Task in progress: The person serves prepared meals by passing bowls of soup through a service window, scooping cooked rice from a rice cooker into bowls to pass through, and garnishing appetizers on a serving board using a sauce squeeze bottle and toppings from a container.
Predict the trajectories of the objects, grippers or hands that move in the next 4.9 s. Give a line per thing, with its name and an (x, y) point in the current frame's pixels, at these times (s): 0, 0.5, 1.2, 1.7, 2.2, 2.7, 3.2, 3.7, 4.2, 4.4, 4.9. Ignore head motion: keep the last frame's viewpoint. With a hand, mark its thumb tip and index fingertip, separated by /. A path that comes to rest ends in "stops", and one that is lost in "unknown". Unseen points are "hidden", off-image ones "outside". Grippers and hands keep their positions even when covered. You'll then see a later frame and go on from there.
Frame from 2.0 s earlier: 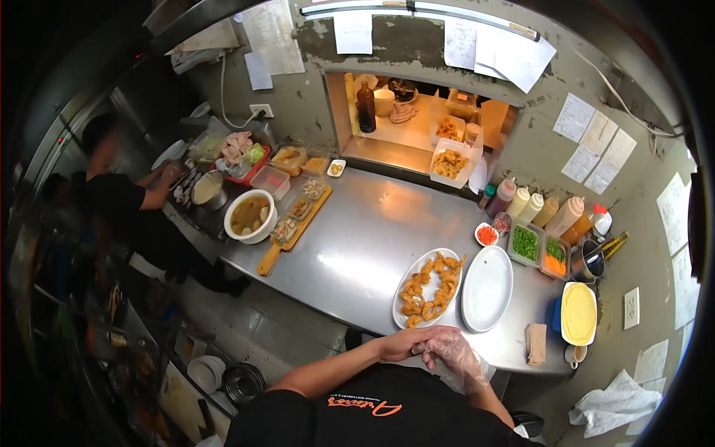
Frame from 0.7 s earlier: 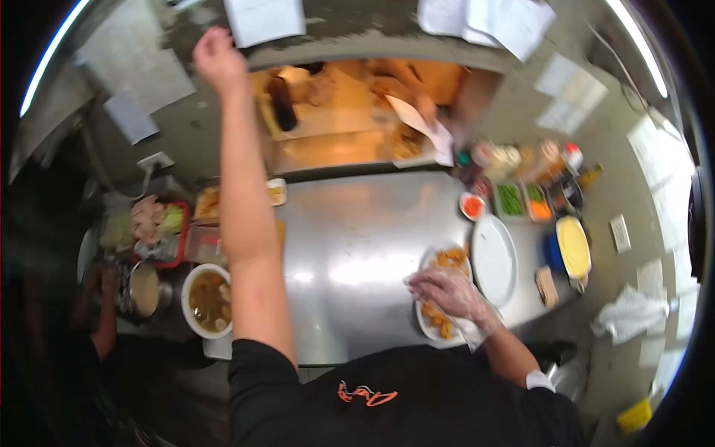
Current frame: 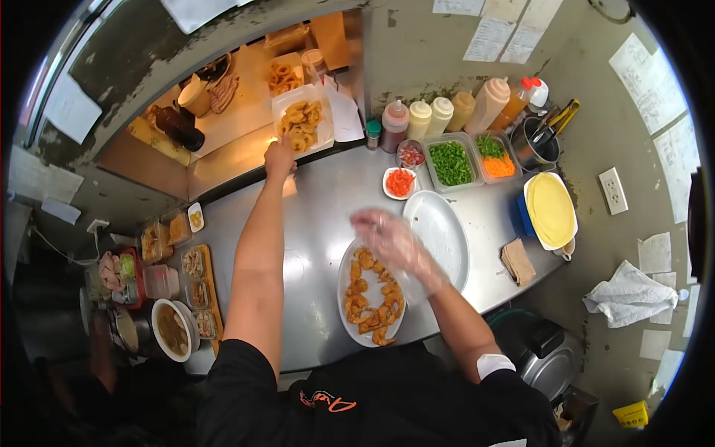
white leaf-shaped bowl: hidden hidden hidden outside (313, 444) (313, 443) (323, 434) (296, 435) (244, 432) (230, 421) (192, 372)
white leaf-shaped bowl: hidden hidden hidden hidden hidden hidden hidden hidden (267, 408) (268, 373) (278, 319)
white takeout box of fried food: (302, 122) (283, 131) stops
left hand: (287, 135)/(285, 148) (263, 170)/(258, 164) (354, 378)/(358, 375) (370, 375)/(371, 371) (335, 418)/(329, 418) (334, 419)/(333, 418) (345, 422)/(346, 421) (322, 426)/(322, 425) (238, 420)/(235, 412) (239, 388)/(233, 374) (217, 322)/(212, 316)
right hand: (361, 228)/(357, 219) (343, 176)/(347, 181) (471, 400)/(472, 402) (327, 412)/(316, 411) (286, 380)/(257, 383) (288, 381)/(258, 382) (288, 383)/(258, 381) (288, 387)/(259, 383) (267, 418)/(257, 397) (269, 377)/(259, 356) (262, 320)/(265, 304)

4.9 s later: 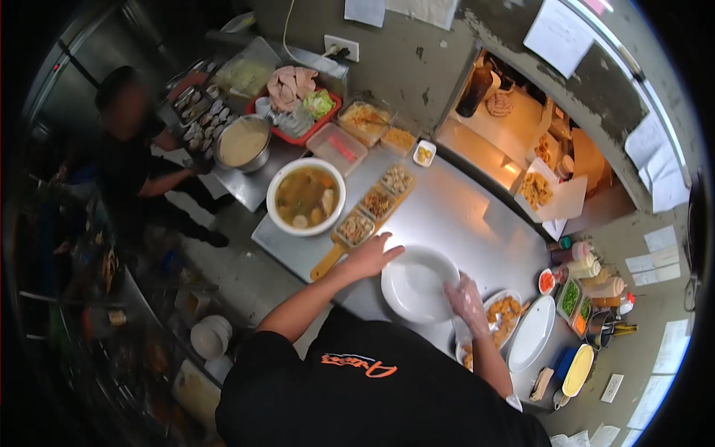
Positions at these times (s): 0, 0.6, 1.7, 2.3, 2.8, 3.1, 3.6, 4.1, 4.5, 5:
white leaf-shaped bowl: (421, 284) (479, 237) (484, 235) (498, 231) (464, 219) (464, 219) (464, 219) (464, 219) (464, 219) (469, 226)
white leaf-shaped bowl: (420, 288) (419, 284) (419, 284) (419, 284) (419, 284) (412, 287) (418, 273) (424, 278) stops
pink cloth: (290, 86) (268, 70) (592, 279) (493, 245) (508, 262) (426, 270) (422, 292) (427, 265) (297, 88) hidden
left hand: (397, 247)/(385, 235) (245, 72)/(250, 71) (476, 225)/(476, 217) (487, 203)/(483, 203) (441, 224)/(421, 215) (395, 269)/(389, 263) (403, 250)/(395, 251) (410, 251)/(395, 213) (286, 85)/(283, 80) (448, 214)/(431, 191)
right hand: (445, 285)/(453, 276) (495, 262)/(500, 271) (593, 282)/(596, 258) (489, 260)/(490, 249) (525, 270)/(507, 258) (425, 283)/(422, 268) (420, 294)/(418, 288) (433, 237)/(431, 234) (437, 258)/(434, 242) (513, 437)/(511, 441)

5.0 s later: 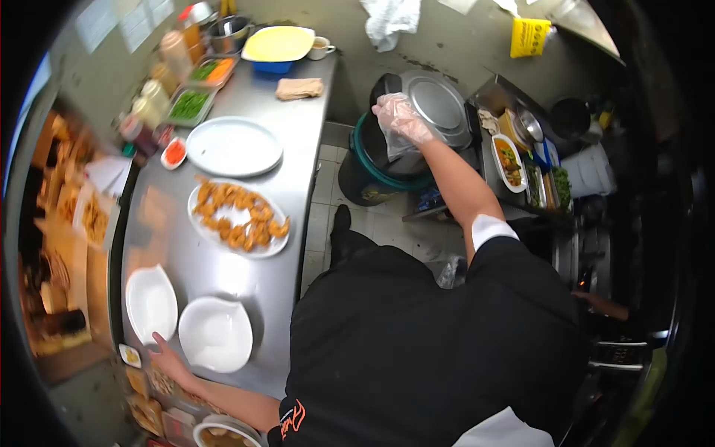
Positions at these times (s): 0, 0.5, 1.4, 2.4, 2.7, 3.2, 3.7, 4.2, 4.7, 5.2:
white leaf-shaped bowl: (151, 304) (143, 283) (295, 101) (352, 95) (356, 91) (401, 84) (391, 86) (362, 87) (361, 87) (405, 83)
rice cooker lid: (433, 106) (437, 98) (517, 102) stops
purple measuring cup: hidden hidden (437, 137) (410, 93) (397, 102) (438, 68) (448, 72) (402, 97) (402, 119) (431, 63)
left hand: (154, 333)/(149, 350) (145, 301)/(150, 305) (274, 119)/(272, 119) (332, 91)/(326, 88) (339, 88)/(328, 81) (390, 61)/(385, 68) (374, 64)/(372, 71) (344, 63)/(339, 72) (340, 68)/(336, 79) (390, 59)/(392, 71)
right hand: (373, 108)/(380, 106) (393, 75)/(402, 75) (445, 131)/(448, 137) (411, 103)/(412, 103) (401, 107)/(404, 112) (445, 80)/(451, 85) (452, 82)/(454, 87) (408, 105)/(407, 105) (416, 114)/(413, 124) (444, 75)/(448, 77)

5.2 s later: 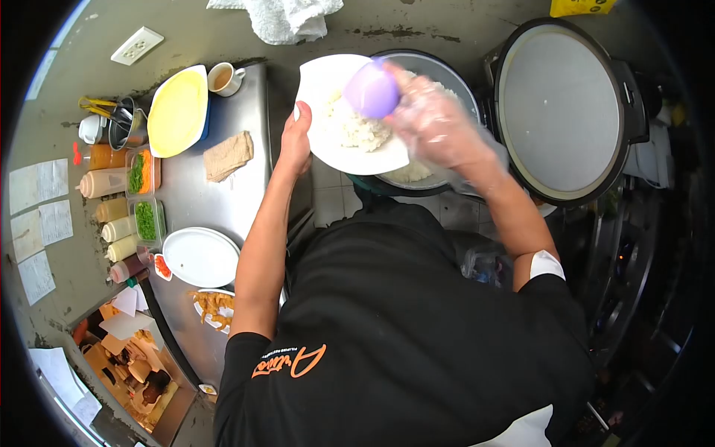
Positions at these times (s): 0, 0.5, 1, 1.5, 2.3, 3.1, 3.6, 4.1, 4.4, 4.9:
white leaf-shaped bowl: (349, 115) (337, 121) (291, 150) (326, 131) (388, 101) (384, 110) (376, 108) (385, 121) (373, 102) (368, 105)
purple measuring cup: (372, 91) (364, 111) (399, 76) (365, 124) (406, 76) (416, 124) (421, 152) stops
left hand: (301, 102)/(322, 99) (285, 113)/(306, 109) (239, 154)/(258, 144) unknown
right hand: (399, 122)/(410, 118) (398, 131)/(402, 124) (386, 98)/(382, 96) (376, 128)/(375, 133) (434, 107)/(447, 111) (411, 130)/(416, 90) (456, 57)/(452, 41) (378, 74)/(368, 62) (400, 143)/(394, 129) (411, 72)/(392, 56)

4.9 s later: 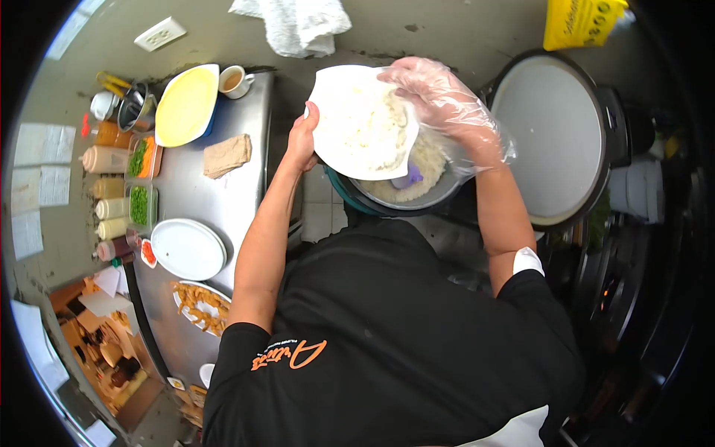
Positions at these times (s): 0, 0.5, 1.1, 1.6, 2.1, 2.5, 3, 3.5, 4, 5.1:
white leaf-shaped bowl: (362, 123) (246, 198) (148, 361) (138, 360) stops
white leaf-shaped bowl: (208, 374) (208, 374) (208, 374) (214, 382) (186, 281) (278, 130) (265, 126) (244, 134) (261, 144) (313, 132)
purple measuring cup: (408, 175) (408, 175) hidden hidden hidden (395, 165) (395, 114) (355, 138) (361, 160) (400, 98)
left hand: (310, 98)/(336, 101) (189, 215)/(216, 198) (151, 382)/(152, 375) (161, 385)/(164, 386) (182, 310)/(186, 297) (259, 149)/(253, 139) (245, 142)/(235, 127) (219, 151)/(213, 145) (232, 159)/(232, 155) (270, 127)/(285, 128)
right hand: (401, 94)/(385, 78) (237, 186)/(216, 190) (215, 379)/(220, 366) (220, 369)/(228, 364) (257, 199)/(262, 201) (409, 175)/(412, 170) (397, 129)/(400, 124) (369, 139)/(372, 144) (369, 169)/(373, 175) (408, 115)/(411, 109)

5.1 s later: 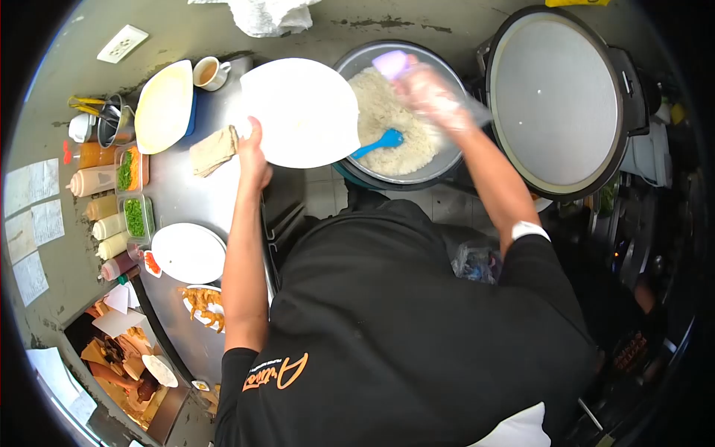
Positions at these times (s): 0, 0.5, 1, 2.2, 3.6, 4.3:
white leaf-shaped bowl: (299, 113) (259, 132) (266, 143) (324, 95) (255, 140) (323, 98)
purple measuring cup: (391, 65) (349, 94) (351, 128) (385, 85) (344, 119) (352, 39)
left hand: (252, 115)/(269, 113) (213, 149)/(229, 138) (219, 160)/(238, 152) (276, 87)/(301, 92) (207, 161)/(226, 150) (266, 92)/(297, 91)
right hand: (402, 82)/(404, 76) (364, 113)/(356, 104) (361, 134)/(360, 131) (407, 115)/(385, 82) (358, 127)/(359, 120) (381, 75)/(403, 86)

